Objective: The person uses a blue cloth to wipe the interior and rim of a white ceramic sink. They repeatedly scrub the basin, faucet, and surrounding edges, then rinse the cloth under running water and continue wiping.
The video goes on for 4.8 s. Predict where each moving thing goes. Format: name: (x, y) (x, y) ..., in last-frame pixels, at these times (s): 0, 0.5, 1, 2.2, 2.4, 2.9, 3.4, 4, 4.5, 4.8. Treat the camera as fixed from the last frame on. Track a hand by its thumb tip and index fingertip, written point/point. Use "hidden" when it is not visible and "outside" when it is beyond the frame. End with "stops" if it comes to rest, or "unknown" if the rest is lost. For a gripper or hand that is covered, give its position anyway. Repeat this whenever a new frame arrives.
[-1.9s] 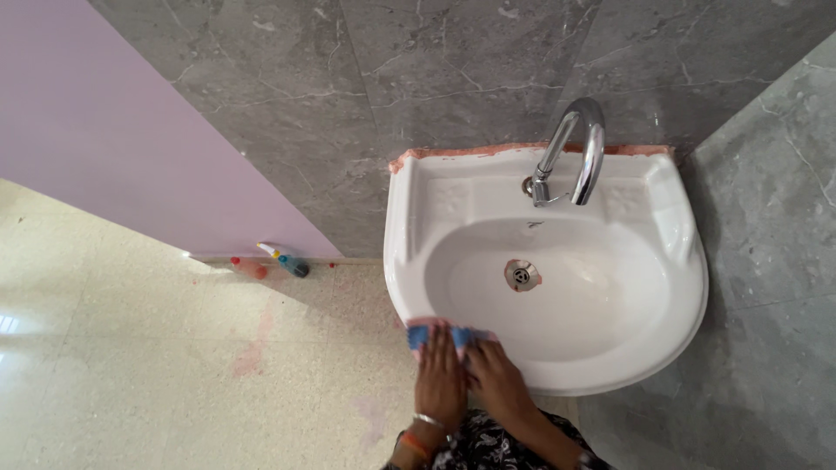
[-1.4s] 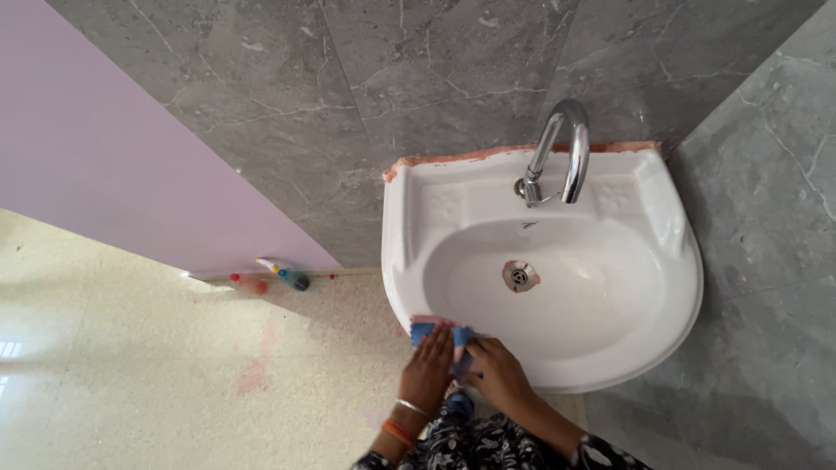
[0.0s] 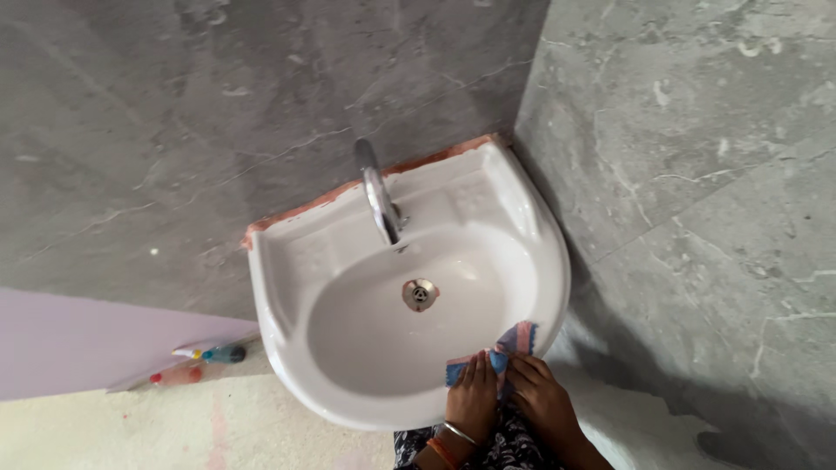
blue and pink cloth: (494, 356) (534, 328) (542, 268) (490, 179) (480, 178) (485, 186) (477, 187) (463, 188) (451, 198) (431, 197)
left hand: (492, 383)/(487, 356) (538, 364)/(529, 329) (562, 294)/(541, 259) (509, 202)/(489, 179) (509, 203)/(483, 177) (504, 218)/(490, 189) (485, 223)/(466, 197) (466, 219)/(445, 194) (461, 231)/(442, 209) (439, 236)/(419, 211)
right hand: (513, 393)/(507, 371) (553, 365)/(548, 340) (565, 291)/(559, 271) (506, 184)/(515, 169) (496, 182)/(506, 165) (505, 190)/(518, 169) (486, 187)/(497, 157) (470, 185)/(477, 154) (463, 186)/(472, 160) (432, 194)/(433, 171)

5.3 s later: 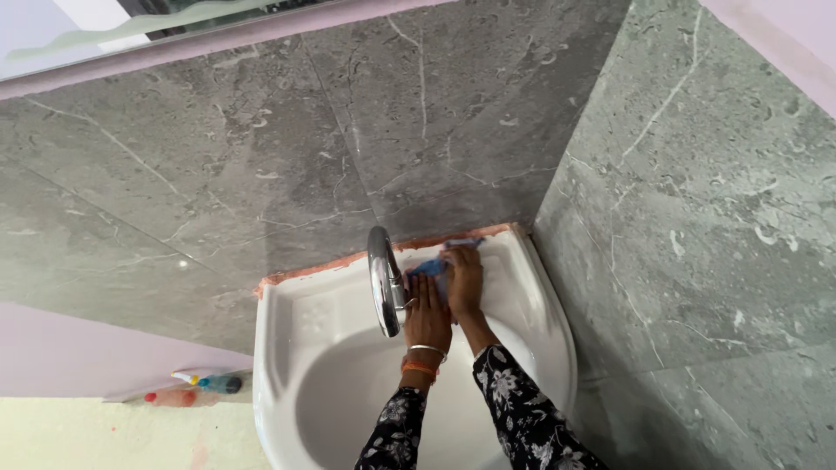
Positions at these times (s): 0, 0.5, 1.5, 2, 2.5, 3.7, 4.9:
blue and pink cloth: (438, 265) (435, 262) (489, 304) (485, 265) (442, 269) (503, 288) (504, 258)
left hand: (446, 303)/(428, 277) (455, 304)/(434, 274) (495, 339)/(485, 305) (483, 292)/(482, 267) (442, 297)/(427, 273) (509, 322)/(503, 302) (514, 276)/(499, 259)
right hand: (450, 263)/(443, 251) (442, 260)/(431, 245) (502, 330)/(509, 304) (494, 285)/(497, 271) (448, 284)/(454, 260) (518, 313)/(517, 296) (518, 269)/(536, 253)

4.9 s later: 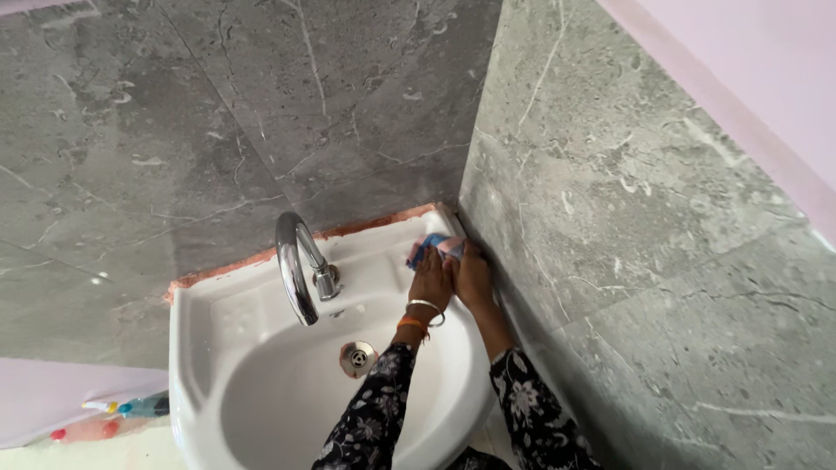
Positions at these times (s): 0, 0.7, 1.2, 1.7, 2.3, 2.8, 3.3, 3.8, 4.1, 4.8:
blue and pink cloth: (438, 247) (430, 237) (436, 250) (443, 265) (449, 281) (456, 304) (465, 337) (466, 354) (474, 362) (462, 390)
left hand: (448, 264)/(434, 248) (445, 261)/(429, 241) (458, 293)/(440, 261) (463, 318)/(447, 278) (464, 337)/(455, 294) (476, 357)/(467, 313) (473, 389)/(461, 344) (447, 396)/(447, 371) (456, 374)/(455, 366) (456, 405)/(452, 388)
right hand: (451, 256)/(467, 239) (433, 239)/(454, 225) (445, 256)/(466, 239) (455, 272)/(478, 249) (463, 290)/(487, 264) (473, 313)/(495, 288) (470, 343)/(495, 315) (463, 364)/(496, 336) (466, 384)/(497, 358) (455, 413)/(485, 388)

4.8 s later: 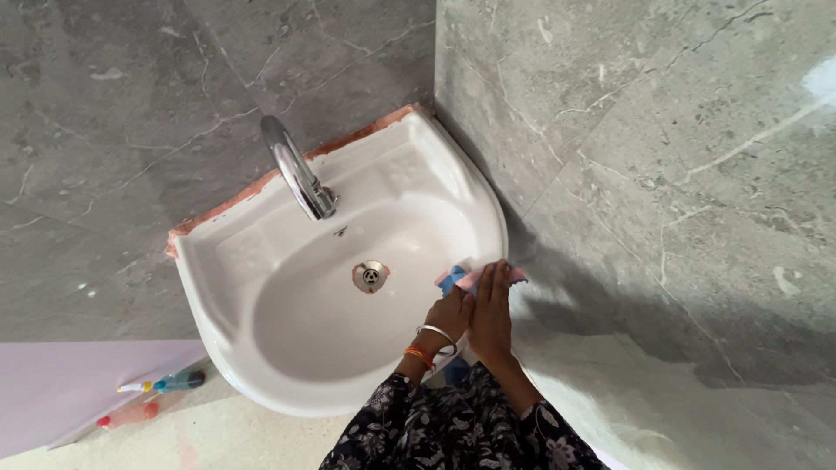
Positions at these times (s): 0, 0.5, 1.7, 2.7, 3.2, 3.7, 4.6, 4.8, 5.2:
blue and pink cloth: (472, 278) (459, 299) (404, 348) (328, 379) (301, 383) (280, 378) (251, 331) (250, 323) (247, 302)
left hand: (469, 296)/(462, 285) (459, 321)/(446, 310) (409, 385)/(391, 355) (346, 417)/(327, 392) (321, 419)/(301, 396) (305, 410)/(282, 389) (271, 361)/(248, 342) (273, 349)/(250, 333) (269, 316)/(233, 311)
right hand: (468, 294)/(492, 264) (457, 317)/(480, 286) (413, 381)/(420, 341) (341, 420)/(337, 377) (317, 417)/(310, 375) (304, 403)/(288, 367) (271, 363)/(258, 323) (267, 351)/(258, 315) (261, 319)/(259, 284)

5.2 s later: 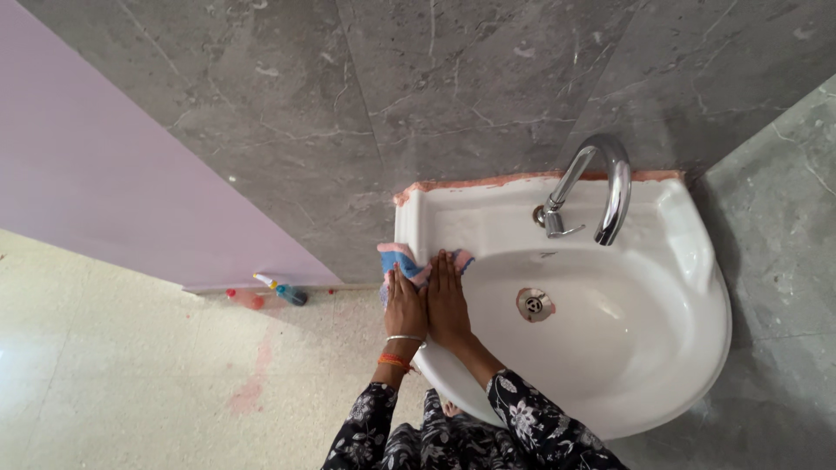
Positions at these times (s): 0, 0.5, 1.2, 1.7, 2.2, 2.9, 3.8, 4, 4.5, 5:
blue and pink cloth: (417, 266) (416, 247) (415, 218) (405, 206) (407, 202) (422, 202) (495, 200) (496, 201) (465, 212) (446, 219)
left hand: (425, 287)/(396, 266) (426, 264)/(398, 245) (420, 228)/(403, 218) (414, 214)/(402, 215) (428, 217)/(403, 200) (440, 223)/(422, 200) (510, 227)/(503, 200) (507, 234)/(504, 206) (479, 248)/(475, 226) (453, 251)/(446, 226)
right hand: (425, 289)/(438, 257) (420, 275)/(436, 243) (409, 248)/(425, 217) (409, 230)/(423, 204) (429, 221)/(427, 208) (452, 216)/(449, 202) (517, 215)/(520, 206) (519, 219)/(521, 215) (487, 226)/(487, 216) (460, 236)/(453, 223)

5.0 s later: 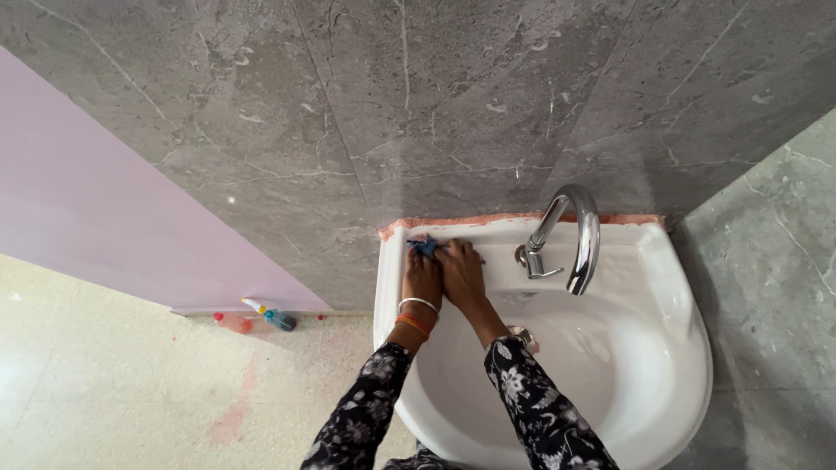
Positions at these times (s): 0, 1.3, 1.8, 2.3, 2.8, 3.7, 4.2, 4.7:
blue and pink cloth: (430, 248) (430, 306) (435, 264) (440, 249) (477, 227) (473, 243) (424, 258) (475, 278)
left hand: (436, 280)/(430, 255) (436, 339)/(424, 307) (447, 305)/(434, 272) (459, 281)/(444, 254) (496, 279)/(490, 239) (495, 291)/(486, 251) (437, 297)/(428, 266) (484, 332)/(476, 289)
right hand: (442, 266)/(436, 253) (453, 327)/(455, 296) (450, 289)/(445, 264) (461, 263)/(456, 246) (491, 238)/(496, 224) (491, 256)/(498, 245) (432, 267)/(433, 259) (491, 308)/(485, 282)

